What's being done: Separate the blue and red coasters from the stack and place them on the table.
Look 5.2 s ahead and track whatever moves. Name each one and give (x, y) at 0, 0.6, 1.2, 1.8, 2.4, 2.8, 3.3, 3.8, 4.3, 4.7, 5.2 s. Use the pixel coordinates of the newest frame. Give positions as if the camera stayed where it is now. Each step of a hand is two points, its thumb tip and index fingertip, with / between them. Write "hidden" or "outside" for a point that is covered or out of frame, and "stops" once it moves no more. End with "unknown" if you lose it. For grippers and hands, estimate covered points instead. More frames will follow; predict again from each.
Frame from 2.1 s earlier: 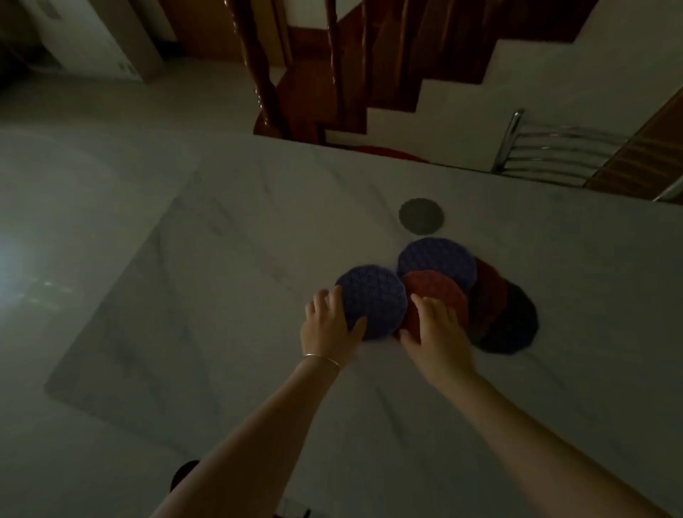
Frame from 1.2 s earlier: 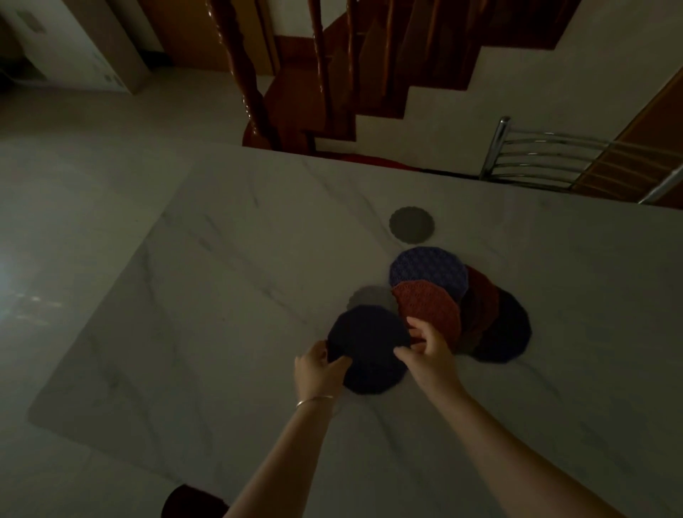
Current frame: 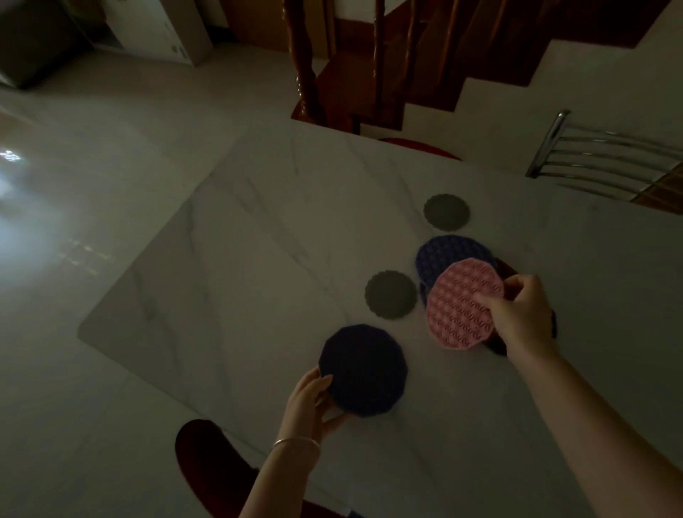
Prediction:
red patterned coaster: (465, 303) (367, 371) (368, 373) (333, 372) hidden hidden hidden hidden hidden hidden hidden
blue patterned coaster: (451, 254) (451, 254) (454, 265) (383, 363) (372, 369) (367, 361) stops
blue patterned coaster: hidden (473, 297) (473, 297) (473, 297) (473, 297) (473, 297) (473, 297) (473, 297) (473, 297) (473, 297) (464, 279)
pair of gray scalloped coasters: hidden (452, 287) (452, 287) (452, 287) (452, 287) (452, 287) (451, 275) (449, 279) (407, 258) (374, 277) (375, 282)
left hand: (335, 381)/(335, 367) (338, 389)/(335, 374) (341, 393)/(336, 376) (323, 368)/(336, 373) (350, 386)/(342, 368) (342, 370)/(337, 353) (341, 364)/(335, 350) (342, 364)/(337, 352) (343, 371)/(337, 352) (345, 370)/(340, 353) (342, 365)/(338, 349)
right hand: (474, 290)/(500, 285) (397, 358)/(412, 342) (448, 279)/(494, 251) (413, 335)/(431, 304) (417, 337)/(421, 310) (457, 285)/(496, 262) (457, 279)/(464, 269) (444, 282)/(475, 257) (404, 252)/(421, 240) (380, 270)/(397, 251) (440, 303)/(483, 264)

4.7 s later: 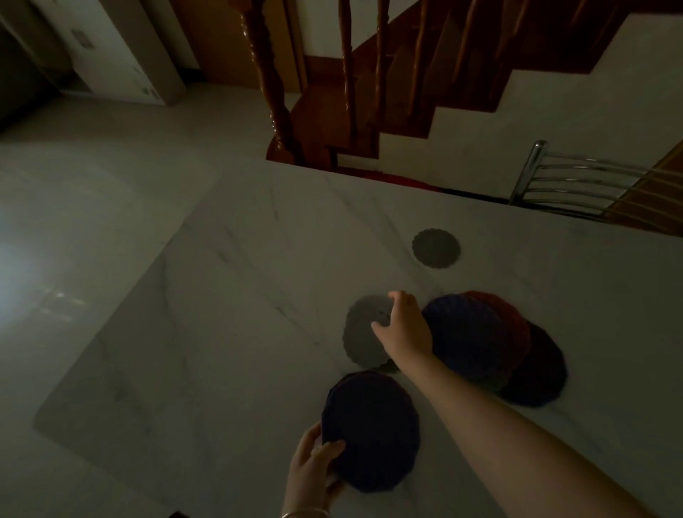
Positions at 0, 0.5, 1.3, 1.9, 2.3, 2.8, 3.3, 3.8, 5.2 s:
blue patterned coaster: (464, 336) (480, 347) (506, 388) (380, 468) (393, 447) (395, 449) (399, 475) outside hidden
red patterned coaster: (512, 331) (512, 331) (512, 331) (512, 331) (506, 343) (506, 343) (528, 378) outside outside
gray scalloped coaster: (494, 382) (494, 382) (494, 382) (494, 382) (494, 382) (494, 382) (494, 382) (494, 382) (432, 344)
left hand: (346, 444)/(339, 423) (342, 436)/(336, 414) (343, 429)/(342, 418) (353, 446)/(340, 426) (344, 442)/(341, 417) (350, 438)/(343, 418) (351, 442)/(339, 420) (335, 419)/(339, 419) (352, 438)/(342, 421)
right hand: (373, 319)/(389, 296) (442, 352)/(480, 304) (478, 324)/(485, 312) (417, 394)/(425, 367) (469, 337)/(514, 298) (467, 336)/(499, 290) (482, 332)/(513, 289) (421, 393)/(426, 375) (447, 333)/(455, 327)

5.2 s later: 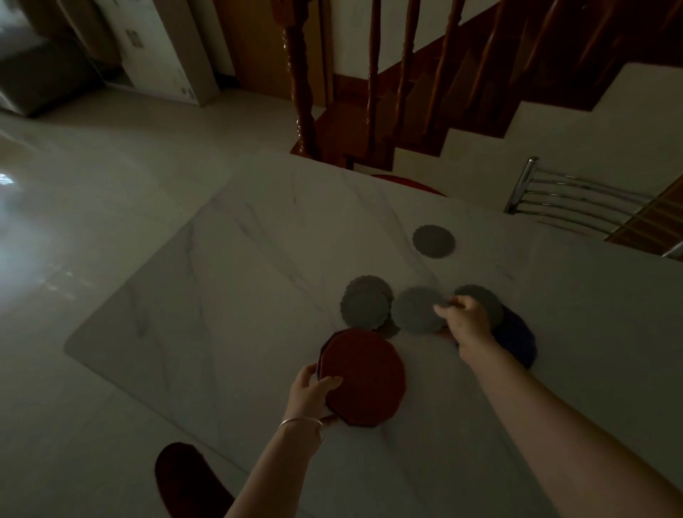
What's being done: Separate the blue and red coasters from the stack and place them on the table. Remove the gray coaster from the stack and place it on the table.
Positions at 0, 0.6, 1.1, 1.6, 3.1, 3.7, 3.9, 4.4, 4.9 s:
red patterned coaster: (363, 377) (362, 377) (368, 387) (381, 388) hidden hidden hidden hidden hidden
blue patterned coaster: (511, 339) (511, 339) (511, 339) (511, 339) (399, 382) (410, 381) (452, 386) outside outside
gray scalloped coaster: (419, 310) (386, 320) (386, 320) (386, 320) hidden hidden hidden hidden hidden
gray scalloped coaster: (480, 303) (475, 305) (469, 306) (377, 306) stops
left hand: (342, 380)/(334, 367) (341, 382)/(336, 367) (347, 387)/(340, 373) (361, 391)/(353, 376) (372, 382)/(368, 371) (381, 377)/(376, 366) (414, 383)/(413, 371) (579, 513)/(570, 486) outside
right hand: (434, 306)/(442, 304) (466, 317)/(511, 308) (477, 298)/(490, 290) (428, 304)/(437, 296) (416, 370)/(424, 358) (420, 379)/(427, 354) (462, 387)/(479, 356) outside outside

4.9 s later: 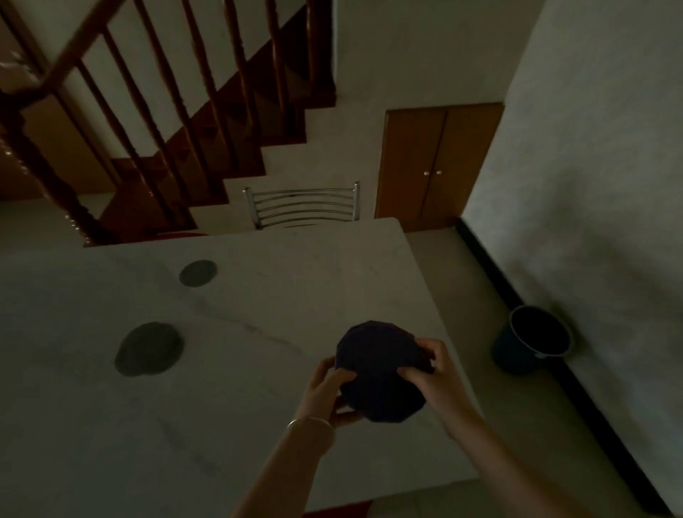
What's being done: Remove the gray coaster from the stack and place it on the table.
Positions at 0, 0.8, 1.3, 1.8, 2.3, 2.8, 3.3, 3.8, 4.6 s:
blue patterned coaster: hidden hidden hidden hidden hidden hidden (311, 362) (225, 453) (148, 450)
red patterned coaster: hidden hidden (382, 336) (338, 332) (331, 353) (359, 343) (351, 372) (315, 421) (296, 416)
blue patterned coaster: (383, 372) (427, 330) (423, 319) (407, 296) (390, 313) (393, 307) stops
left hand: (355, 374)/(352, 364) (406, 335)/(401, 327) (386, 330)/(387, 333) (326, 336)/(315, 338) (319, 356)/(309, 359) (346, 348)/(337, 349) (321, 377)/(315, 375) (232, 439)/(235, 430) (131, 451)/(139, 438)
right hand: (396, 366)/(410, 343) (439, 311)/(441, 312) (440, 295)/(441, 297) (429, 285)/(426, 279) (418, 298)/(417, 294) (381, 318)/(378, 316) (373, 359)/(381, 350) (338, 416)/(347, 414) (313, 421)/(321, 414)

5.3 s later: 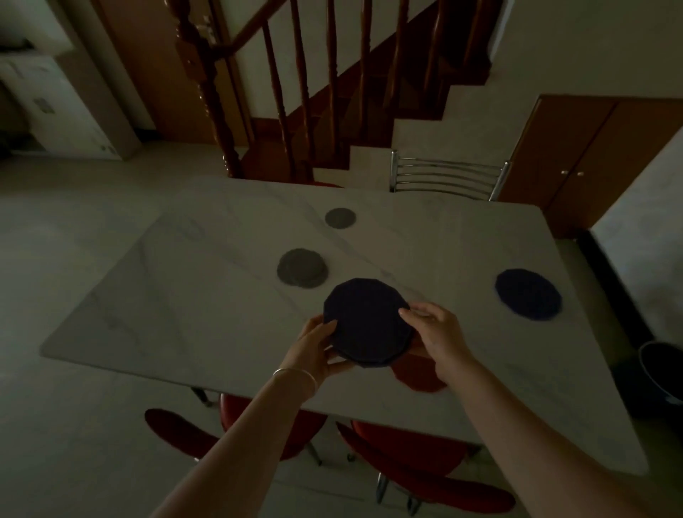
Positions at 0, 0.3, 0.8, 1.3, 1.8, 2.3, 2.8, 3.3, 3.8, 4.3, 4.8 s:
red patterned coaster: hidden hidden hidden hidden hidden hidden hidden (65, 219) (95, 202) (134, 195) (146, 204)
blue patterned coaster: hidden hidden (178, 277) (135, 284) (138, 291) (171, 285) (143, 266) (91, 256) (165, 248) (168, 254) (157, 254)
blue patterned coaster: (368, 321) (305, 307) (204, 306) (212, 293) (235, 318) stops
left hand: (339, 323)/(339, 317) (266, 295)/(282, 301) (158, 290)/(164, 289) (90, 281)/(93, 276) (97, 287)/(100, 281) (131, 278)/(134, 275) (90, 252)/(107, 258) (47, 236)/(51, 236) (75, 195)/(79, 193) (121, 186)/(123, 184) (133, 186)/(149, 194)
right hand: (397, 308)/(402, 305) (323, 298)/(332, 299) (218, 309)/(225, 303) (217, 304)/(227, 298) (242, 327)/(257, 325) (202, 274)/(206, 279) (142, 251)/(158, 249) (90, 246)/(86, 245) (155, 247)/(163, 245) (157, 255)/(162, 255) (137, 256)/(153, 266)

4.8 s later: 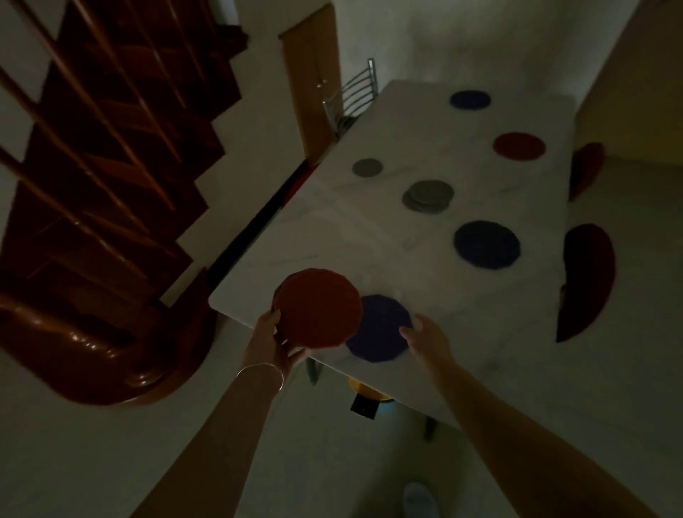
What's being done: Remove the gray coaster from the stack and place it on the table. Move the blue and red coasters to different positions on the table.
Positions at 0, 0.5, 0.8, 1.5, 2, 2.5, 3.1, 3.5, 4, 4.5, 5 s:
blue patterned coaster: hidden hidden (313, 240) (234, 176) (281, 165) (328, 152) (339, 157) (344, 168) (358, 163) (385, 117) (386, 117)
red patterned coaster: (317, 308) (369, 292) (355, 271) (263, 206) (330, 197) (353, 218) (327, 214) stops
left hand: (285, 313)/(290, 309) (337, 289)/(342, 287) (319, 267)/(322, 263) (222, 190)/(231, 188) (265, 157)/(273, 158) (313, 140)/(322, 145) (332, 142)/(342, 149) (338, 152)/(348, 160) (352, 146)/(361, 150) (386, 104)/(388, 104) (390, 103)/(393, 105)
right hand: (404, 326)/(410, 320) (413, 276)/(408, 286) (376, 254)/(388, 257) (269, 195)/(281, 201) (333, 190)/(340, 201) (348, 221)/(362, 229) (319, 215)/(331, 228) (324, 207)/(336, 216) (355, 181)/(362, 184) (383, 134)/(387, 131) (380, 131)/(383, 132)

